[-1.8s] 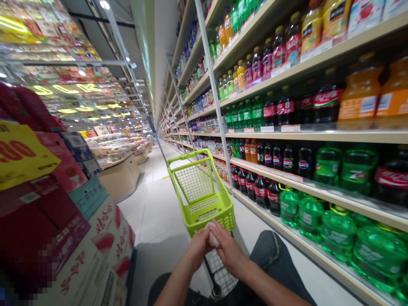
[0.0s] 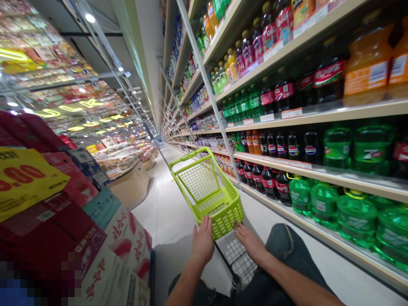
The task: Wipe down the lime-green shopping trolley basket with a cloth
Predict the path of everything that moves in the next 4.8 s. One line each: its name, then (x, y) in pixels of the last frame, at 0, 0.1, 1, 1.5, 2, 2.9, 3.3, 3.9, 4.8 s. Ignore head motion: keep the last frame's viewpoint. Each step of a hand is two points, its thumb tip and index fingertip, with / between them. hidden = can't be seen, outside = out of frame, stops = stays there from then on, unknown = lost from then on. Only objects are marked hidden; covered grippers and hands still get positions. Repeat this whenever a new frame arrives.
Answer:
small white cloth: (238, 225) (239, 218) (234, 214) (215, 221) (205, 227) (231, 202) (239, 202) (236, 198) (218, 214)
left hand: (204, 241)/(211, 218) (204, 240)/(211, 218) (204, 241)/(210, 219) (196, 243)/(200, 220) (192, 246)/(196, 223) (209, 237)/(215, 216) (212, 237)/(216, 216) (210, 239)/(212, 217) (215, 222)/(217, 218)
right hand: (243, 230)/(229, 227) (247, 226)/(233, 218) (242, 224)/(230, 215) (222, 233)/(211, 225) (214, 239)/(203, 235) (238, 215)/(229, 207) (245, 212)/(237, 203) (243, 209)/(234, 200) (223, 206)/(214, 202)

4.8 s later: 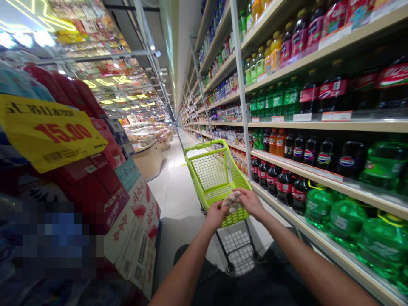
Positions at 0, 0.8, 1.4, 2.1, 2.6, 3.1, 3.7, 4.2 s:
lime-green shopping trolley: (218, 181) (218, 182) (221, 182) (224, 181) (224, 182) (215, 189) (215, 199) (217, 196)
small white cloth: (232, 201) (238, 196) (224, 202) (260, 191) (265, 185) (251, 188) (259, 179) (229, 187)
left hand: (229, 208)/(231, 205) (206, 222)/(211, 204) (210, 220)/(215, 206) (242, 209)/(250, 202) (217, 196)/(221, 182) (190, 201)/(201, 184) (195, 213)/(202, 190) (196, 203)/(203, 188)
right hand: (239, 196)/(230, 190) (237, 203)/(228, 199) (230, 208)/(222, 203) (265, 194)/(255, 189) (268, 192)/(260, 182) (252, 190)/(245, 186) (266, 181)/(259, 173) (237, 189)/(229, 184)

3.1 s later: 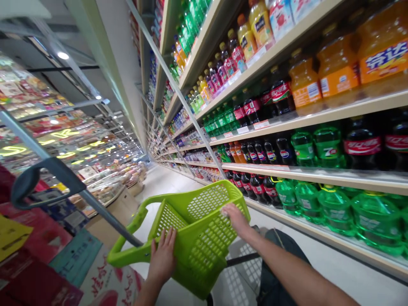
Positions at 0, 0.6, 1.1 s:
lime-green shopping trolley: (191, 229) (193, 242) (196, 237)
small white cloth: (226, 212) (231, 198) (205, 219)
left hand: (164, 261)/(174, 231) (171, 276)/(176, 240) (171, 261)/(178, 235)
right hand: (227, 213)/(220, 212) (237, 197)/(229, 192) (214, 219)/(204, 216)

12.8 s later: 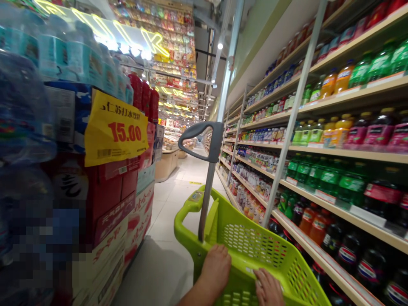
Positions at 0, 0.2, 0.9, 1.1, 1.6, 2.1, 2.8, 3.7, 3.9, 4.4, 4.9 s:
lime-green shopping trolley: (245, 259) (244, 263) (240, 264) (241, 265) outside (252, 301) outside outside outside (254, 303) (247, 288)
small white cloth: (258, 279) (262, 279) (303, 290) (275, 274) (288, 290) (271, 291) (221, 260) (213, 228) (212, 239) (201, 231) (193, 279)
left hand: (228, 262)/(229, 262) (226, 259)/(228, 260) (228, 258)/(230, 259) (229, 257)/(230, 257) (214, 281)/(225, 267) (211, 277)/(219, 260) (192, 263)/(204, 245) (205, 234)/(203, 230) (214, 230)/(220, 229) (184, 264)/(192, 236) (177, 261)/(191, 232)
right hand: (257, 281)/(251, 271) (264, 282)/(257, 275) (301, 287)/(293, 288) (279, 277)/(272, 277) (295, 298)/(282, 286) (275, 299)/(263, 288) (223, 266)/(212, 253) (224, 232)/(218, 223) (207, 260)/(215, 229) (199, 247)/(186, 241) (194, 301)/(185, 292)

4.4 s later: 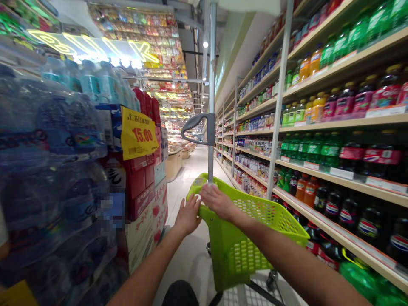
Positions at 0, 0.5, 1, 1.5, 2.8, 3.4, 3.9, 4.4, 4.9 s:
lime-green shopping trolley: (249, 232) (244, 226) (247, 225) (242, 224) (238, 220) (233, 219) (230, 214) (233, 220) (236, 219)
small white cloth: (207, 190) (207, 227) (215, 240) (227, 248) (269, 254) (281, 228) (296, 231) (295, 234) (275, 222)
left hand: (199, 216)/(202, 200) (194, 215)/(201, 198) (191, 214)/(200, 197) (206, 220)/(214, 208) (242, 236)/(250, 223) (261, 239)/(267, 226) (270, 246)/(276, 233) (251, 234)/(257, 221) (245, 230)/(244, 214)
right hand: (206, 199)/(198, 197) (209, 239)/(202, 234) (215, 245)/(206, 240) (224, 248)/(216, 243) (271, 255)/(260, 246) (286, 249)/(275, 235) (303, 249)/(293, 234) (299, 245)/(289, 232) unknown

